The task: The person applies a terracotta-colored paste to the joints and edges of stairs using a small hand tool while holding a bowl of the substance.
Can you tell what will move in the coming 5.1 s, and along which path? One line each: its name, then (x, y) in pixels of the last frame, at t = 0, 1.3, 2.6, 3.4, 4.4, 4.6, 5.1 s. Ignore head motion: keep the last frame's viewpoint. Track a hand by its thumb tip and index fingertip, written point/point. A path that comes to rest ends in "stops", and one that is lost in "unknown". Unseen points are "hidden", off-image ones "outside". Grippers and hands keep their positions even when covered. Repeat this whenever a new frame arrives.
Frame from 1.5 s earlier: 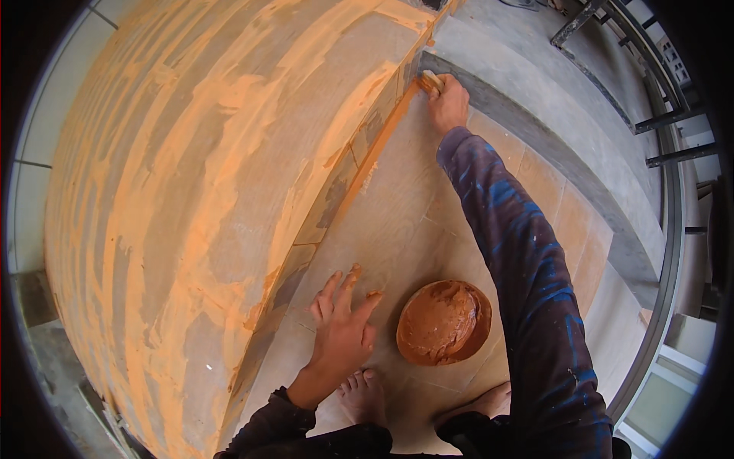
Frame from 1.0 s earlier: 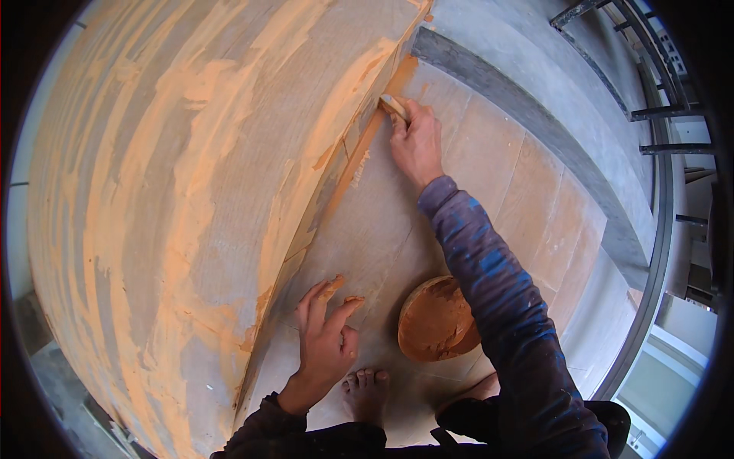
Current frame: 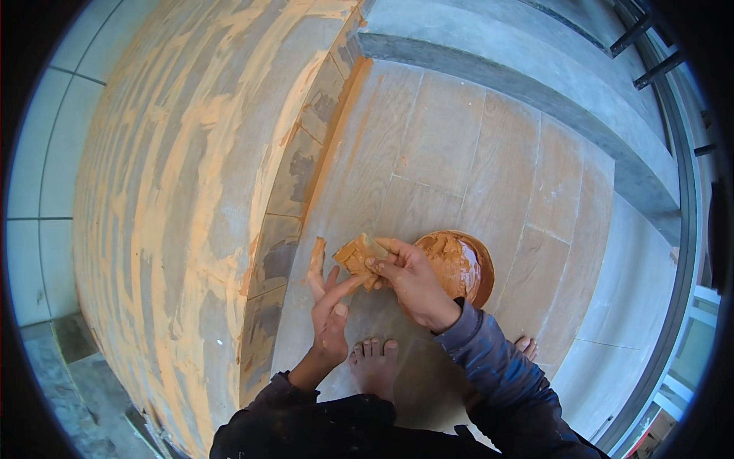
small hand scraper: (360, 255) (396, 74) (302, 247) (296, 263) (296, 261) (298, 316) (439, 254)
left hand: (343, 305)/(355, 273) (368, 305)/(363, 273) (277, 369)/(272, 343) (261, 363)/(246, 337) (250, 346)/(235, 320) (254, 339)/(237, 313) (403, 303)/(391, 276)
right hand: (370, 260)/(361, 248) (402, 79)/(399, 67) (304, 265)/(308, 241) (294, 278)/(299, 268) (299, 279)/(299, 255) (303, 319)/(298, 301) (449, 272)/(442, 252)

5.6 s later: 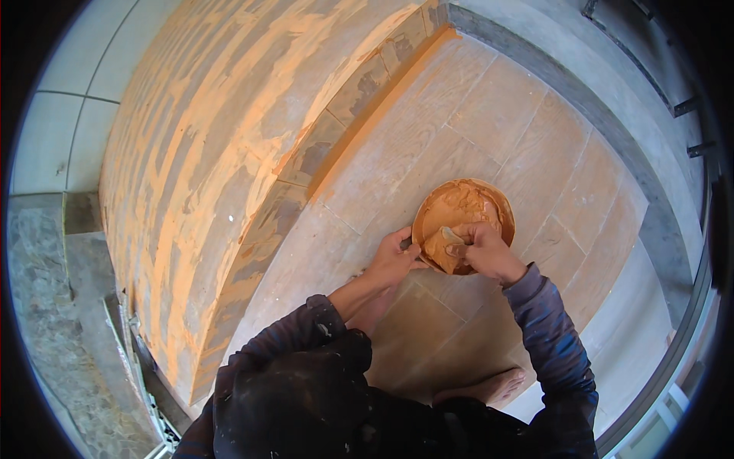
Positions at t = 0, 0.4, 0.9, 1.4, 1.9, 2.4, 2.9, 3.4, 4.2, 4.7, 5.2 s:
round bowl of terracotta paste: (463, 225) (348, 271) (252, 346) (241, 355) (233, 365) (242, 375) (235, 373) (258, 355) (260, 367) (257, 378) (251, 370)
small hand scraper: (445, 246) (387, 168) (315, 209) (317, 223) (272, 282) (318, 197) (254, 304) (257, 339) (281, 371) (277, 267) (268, 292)
left hand: (419, 241)/(427, 227) (309, 290)/(313, 279) (235, 365)/(235, 356) (225, 372)/(224, 361) (221, 386)/(220, 376) (237, 396)/(233, 387) (223, 383)/(222, 374) (247, 354)/(257, 333) (246, 360)/(255, 342) (245, 398)/(249, 385) (245, 390)/(247, 386)
right hand: (451, 245)/(445, 239) (389, 170)/(388, 167) (311, 215)/(316, 209) (307, 232)/(313, 227) (269, 289)/(274, 280) (314, 200)/(317, 193) (255, 308)/(256, 302) (263, 342)/(253, 330) (280, 373)/(277, 365) (273, 273)/(275, 262) (269, 295)/(270, 286)

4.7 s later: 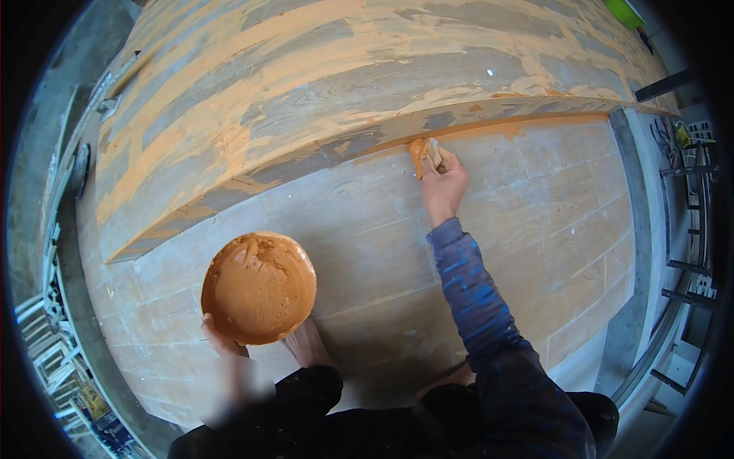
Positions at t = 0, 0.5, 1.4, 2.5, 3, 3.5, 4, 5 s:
round bowl of terracotta paste: (259, 288) (236, 277) (224, 281) (221, 285) (216, 287) (216, 289) (223, 303) (177, 297)
small hand scraper: (427, 155) (391, 172) (296, 192) (315, 179) (281, 183) (298, 179) (380, 160) (446, 164)
left hand: (200, 313)/(217, 295) (198, 301)/(202, 296) (187, 300)/(193, 294) (191, 302)/(198, 300) (180, 303)/(188, 300) (185, 309)/(192, 309) (199, 329)/(193, 317) (285, 358)/(268, 331)
right hand: (418, 157)/(425, 149) (391, 176)/(402, 168) (301, 195)/(312, 184) (310, 181)/(322, 184) (279, 191)/(291, 191) (294, 187)/(304, 184) (375, 165)/(383, 161) (428, 167)/(435, 166)

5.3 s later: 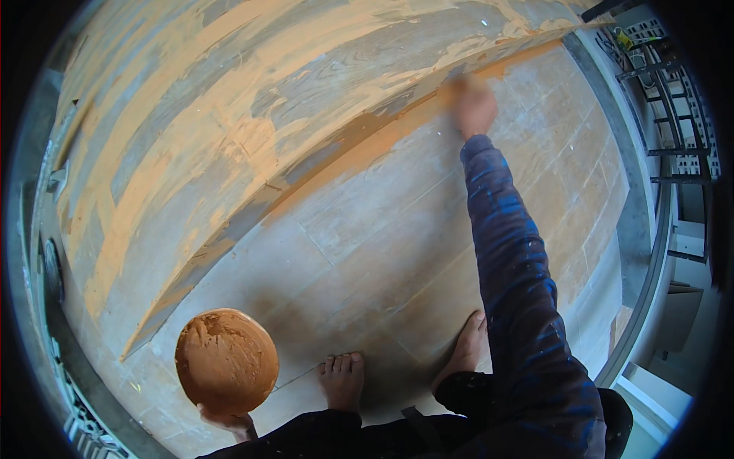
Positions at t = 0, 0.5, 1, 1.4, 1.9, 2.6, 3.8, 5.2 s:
round bowl of terracotta paste: (227, 361) (220, 358) (219, 390) (221, 383) (205, 390) (205, 409) (213, 363) (191, 392)
small hand scraper: (456, 87) (280, 210) (340, 172) (273, 224) (254, 257) (182, 305) (196, 395) (209, 313)
left hand: (356, 361)/(356, 356) (355, 362)/(352, 356) (232, 415)/(228, 410) (210, 423)/(206, 406) (206, 429)/(201, 419) (212, 454)/(202, 431) (192, 400)/(195, 385) (180, 425)/(179, 408)
right hand: (468, 89)/(473, 81) (285, 230)/(284, 201) (335, 178)/(341, 166) (269, 230)/(275, 220) (248, 255)/(256, 249) (178, 307)/(183, 300) (212, 397)/(193, 389) (207, 314)/(208, 304)

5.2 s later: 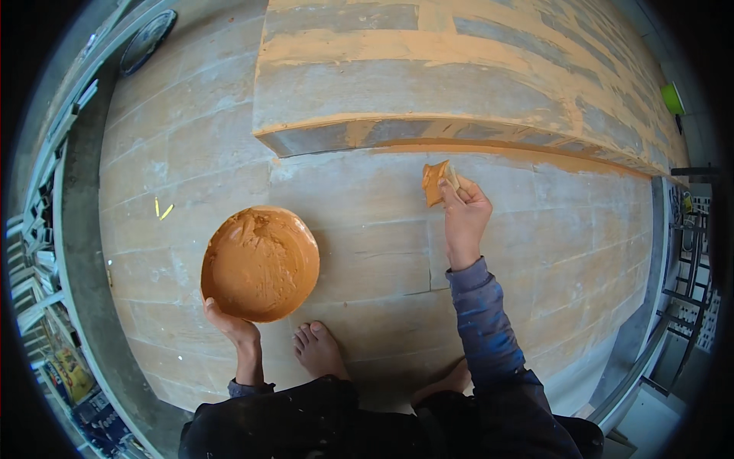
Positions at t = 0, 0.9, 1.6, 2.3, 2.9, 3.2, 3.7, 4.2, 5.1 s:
round bowl of terracotta paste: (260, 264) (224, 258) (222, 273) (157, 289) (211, 167) (211, 161) (227, 157) (234, 155) (228, 182)
small hand scraper: (439, 181) (291, 177) (330, 162) (351, 186) (488, 160) (457, 168) (449, 168) (320, 178) (395, 81)
left hand: (205, 299)/(216, 276) (184, 299)/(191, 277) (182, 319)/(190, 293) (147, 360)/(136, 337) (155, 201)/(166, 182) (159, 177)/(175, 163) (166, 172)/(183, 159) (182, 174)/(197, 160) (177, 207)/(188, 197)
right hand: (442, 180)/(445, 174) (294, 175)/(300, 170) (319, 176)/(327, 171) (352, 190)/(354, 190) (485, 161)/(484, 161) (453, 166)/(455, 167) (445, 167)/(446, 168) (325, 172)/(330, 170) (396, 88)/(399, 89)

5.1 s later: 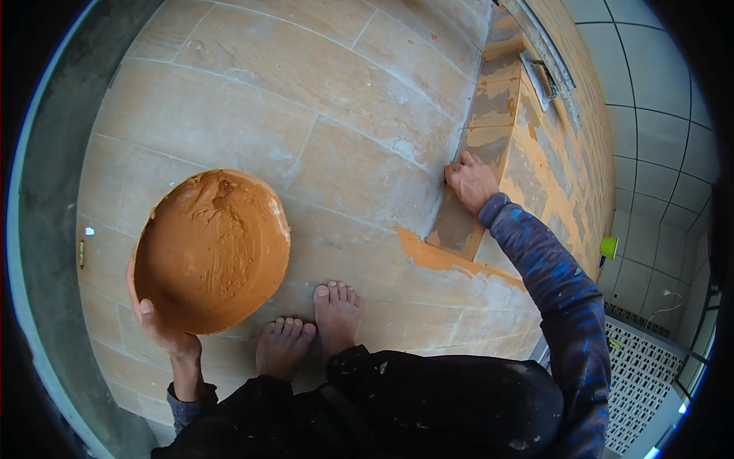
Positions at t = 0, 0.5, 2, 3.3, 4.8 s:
round bowl of terracotta paste: (211, 251) (191, 265) (208, 260) (209, 249) (202, 251)
small hand scraper: (453, 170) (441, 158) (413, 211) (431, 217) (432, 237)
left hand: (137, 300)/(143, 247) (124, 324)/(131, 288) (132, 307)/(142, 258) (128, 297)/(140, 257) (126, 298)/(139, 254)
right hand: (451, 180)/(451, 180) (442, 168)/(443, 165) (421, 220)/(415, 213) (429, 232)/(430, 229) (427, 272)/(431, 265)

